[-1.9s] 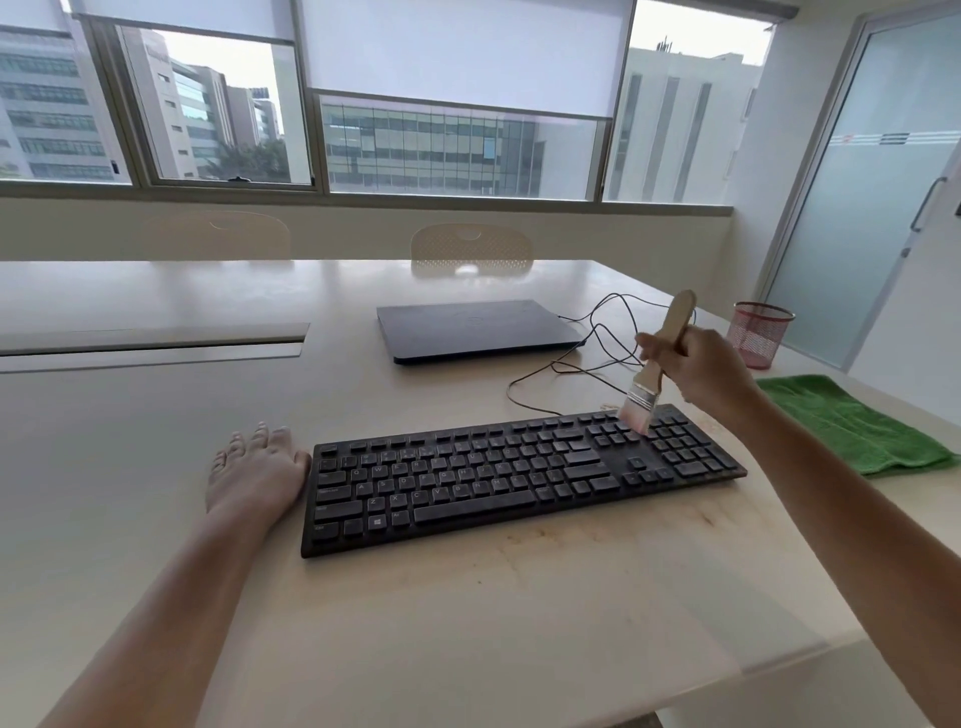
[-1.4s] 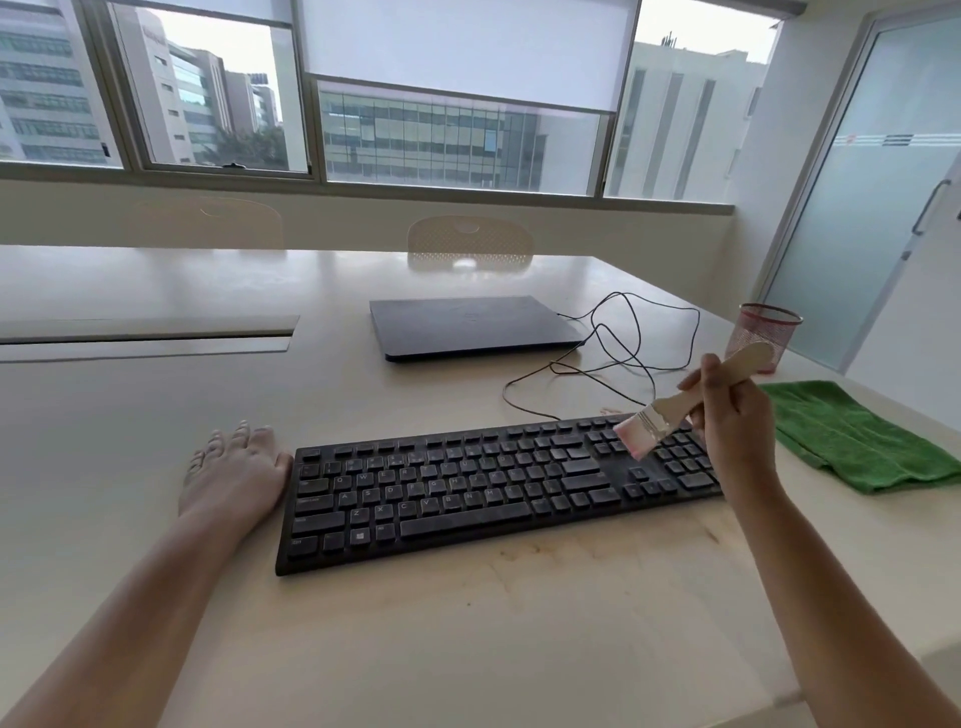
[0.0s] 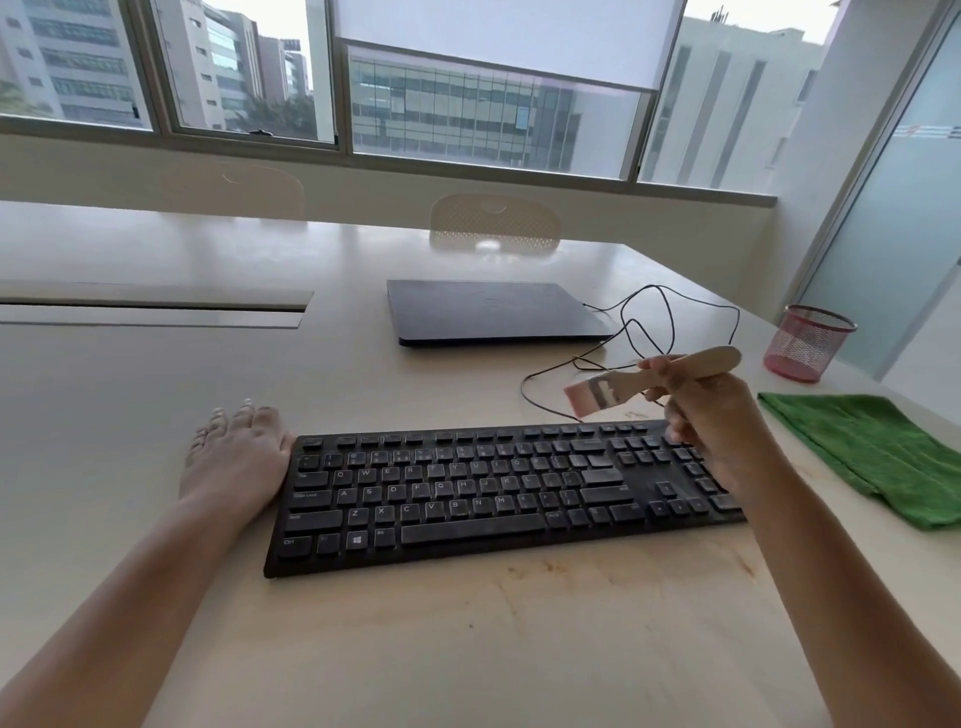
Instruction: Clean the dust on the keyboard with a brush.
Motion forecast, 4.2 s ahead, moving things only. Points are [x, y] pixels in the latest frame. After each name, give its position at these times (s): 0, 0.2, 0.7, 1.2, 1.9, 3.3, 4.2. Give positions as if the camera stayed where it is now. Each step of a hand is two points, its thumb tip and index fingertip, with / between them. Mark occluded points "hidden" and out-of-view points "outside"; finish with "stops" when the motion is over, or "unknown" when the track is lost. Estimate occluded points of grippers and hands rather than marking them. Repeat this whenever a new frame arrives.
wooden-handled paintbrush: [650, 380] [695, 366] [696, 393] [729, 390] [698, 397] [757, 436] [781, 444]
right hand: [665, 356]/[644, 366] [709, 351]/[698, 360] [689, 369]/[702, 393] [715, 370]/[731, 395] [691, 376]/[683, 398] [746, 392]/[740, 430] [783, 400]/[759, 454]

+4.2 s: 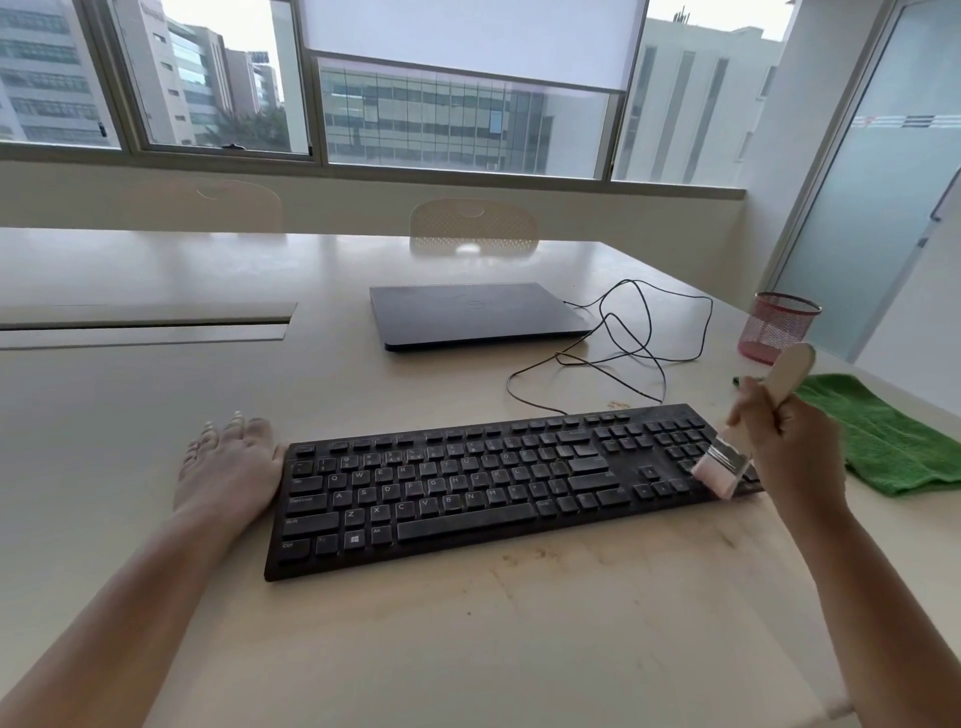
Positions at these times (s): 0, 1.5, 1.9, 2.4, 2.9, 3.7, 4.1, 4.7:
wooden-handled paintbrush: [752, 422] [737, 399] [751, 411] [779, 408] [720, 394] [746, 397] [740, 395] [770, 406]
left hand: [277, 433]/[259, 420] [253, 430]/[225, 408] stops
right hand: [751, 380]/[734, 433] [737, 372]/[716, 408] [740, 366]/[735, 412] [786, 368]/[762, 398] [701, 377]/[714, 404] [730, 369]/[734, 405] [730, 371]/[731, 407] [773, 366]/[776, 405]

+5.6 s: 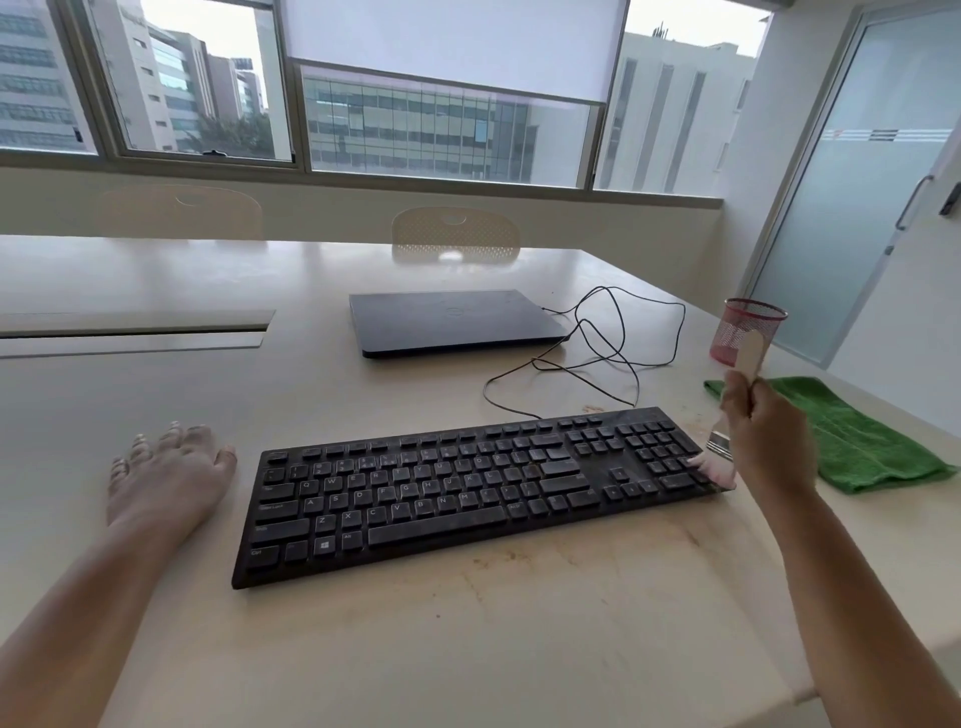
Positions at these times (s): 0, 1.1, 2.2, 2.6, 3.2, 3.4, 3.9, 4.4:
wooden-handled paintbrush: [730, 411] [723, 395] [703, 406] [671, 410] [648, 411] [705, 401] [708, 400] [694, 403]
right hand: [735, 373]/[729, 399] [707, 376]/[690, 392] [722, 368]/[690, 392] [658, 397]/[661, 405] [638, 392]/[652, 408] [688, 380]/[699, 400] [681, 377]/[691, 401] [685, 376]/[684, 407]

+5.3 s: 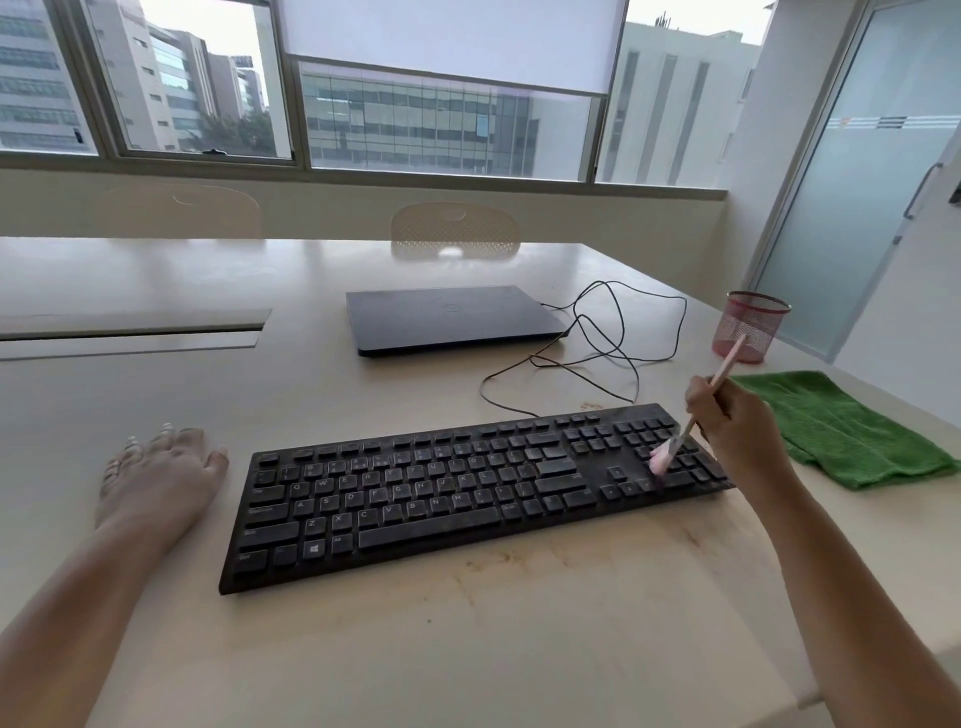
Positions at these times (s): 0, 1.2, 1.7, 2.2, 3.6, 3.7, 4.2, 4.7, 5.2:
wooden-handled paintbrush: [698, 407] [737, 392] [715, 366] [717, 397] [703, 448] [733, 450] [784, 439] [700, 415] [654, 376]
right hand: [683, 376]/[679, 410] [716, 373]/[712, 400] [707, 340]/[700, 367] [690, 360]/[699, 392] [707, 442]/[689, 452] [725, 450]/[708, 453] [780, 427]/[769, 431] [681, 408]/[674, 411] [652, 370]/[640, 373]

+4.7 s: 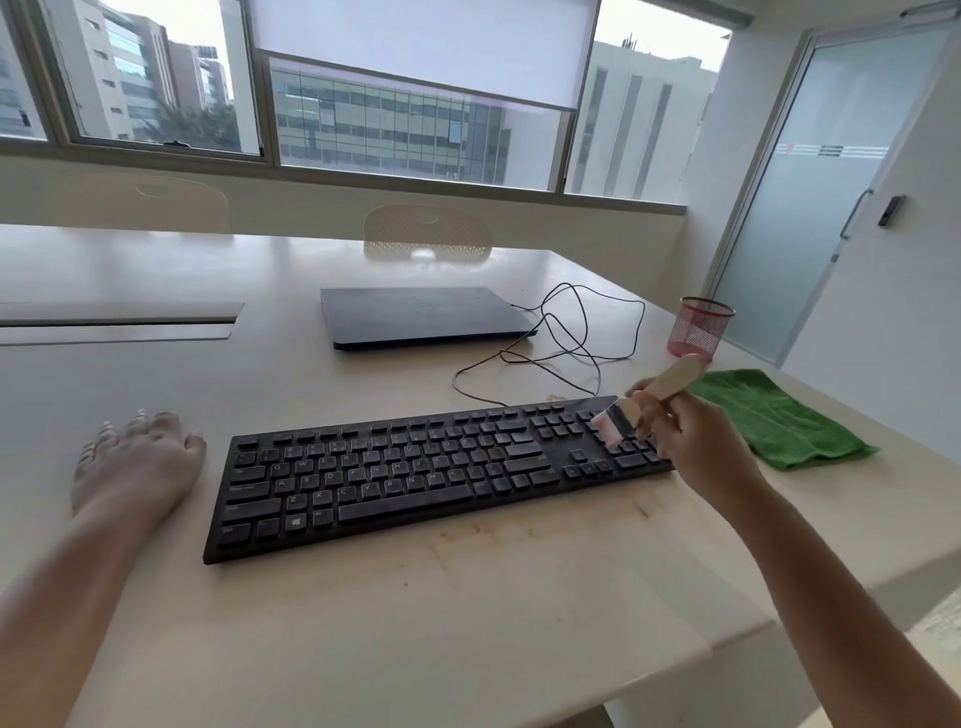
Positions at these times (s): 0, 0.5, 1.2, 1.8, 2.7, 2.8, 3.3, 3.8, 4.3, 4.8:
wooden-handled paintbrush: [649, 399] [613, 367] [611, 388] [617, 424] [673, 418] [650, 412] [566, 397] [594, 372] [568, 367] [628, 359]
right hand: [632, 392]/[627, 397] [609, 361]/[599, 365] [598, 376]/[608, 400] [605, 416]/[627, 441] [660, 412]/[661, 425] [639, 411]/[636, 422] [571, 398]/[565, 412] [589, 371]/[588, 379] [572, 367]/[571, 374] [623, 357]/[621, 365]

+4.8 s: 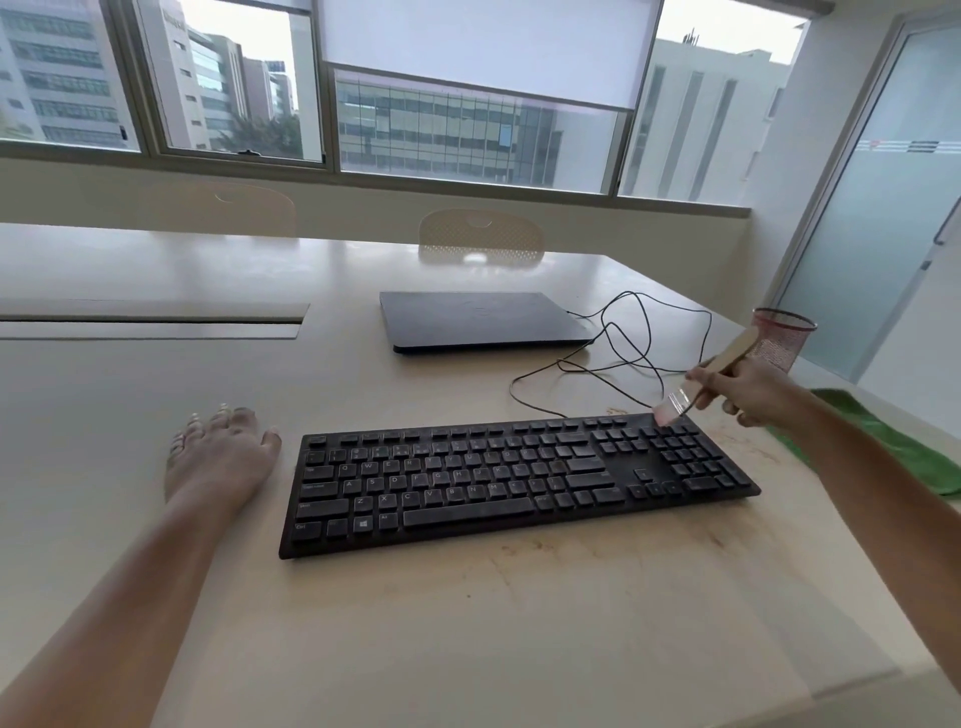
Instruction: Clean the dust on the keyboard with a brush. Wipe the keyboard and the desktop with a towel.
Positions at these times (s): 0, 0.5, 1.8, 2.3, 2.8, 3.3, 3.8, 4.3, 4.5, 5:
wooden-handled paintbrush: [706, 377] [777, 416] [824, 428] [784, 405] [744, 397] [720, 391] [729, 388] stops
green towel: [880, 441] [880, 441] [880, 441] [880, 441] [880, 441] [880, 441] [880, 441] [860, 439] [857, 440] [889, 437]
left hand: [266, 424]/[238, 407] [263, 425]/[239, 415] [246, 451]/[219, 426] [268, 429]/[247, 395] [533, 356]/[505, 315] [743, 390]/[712, 357] [789, 400]/[765, 359] [817, 428]/[770, 425] [803, 427]/[765, 423] [813, 401]/[794, 404]
right hand: [693, 372]/[690, 381] [759, 404]/[762, 437] [802, 426]/[803, 420] [793, 398]/[780, 397] [740, 395]/[727, 383] [750, 391]/[719, 379] [766, 425]/[751, 383] [882, 431]/[902, 423] [875, 427]/[894, 442] [902, 406]/[909, 404]

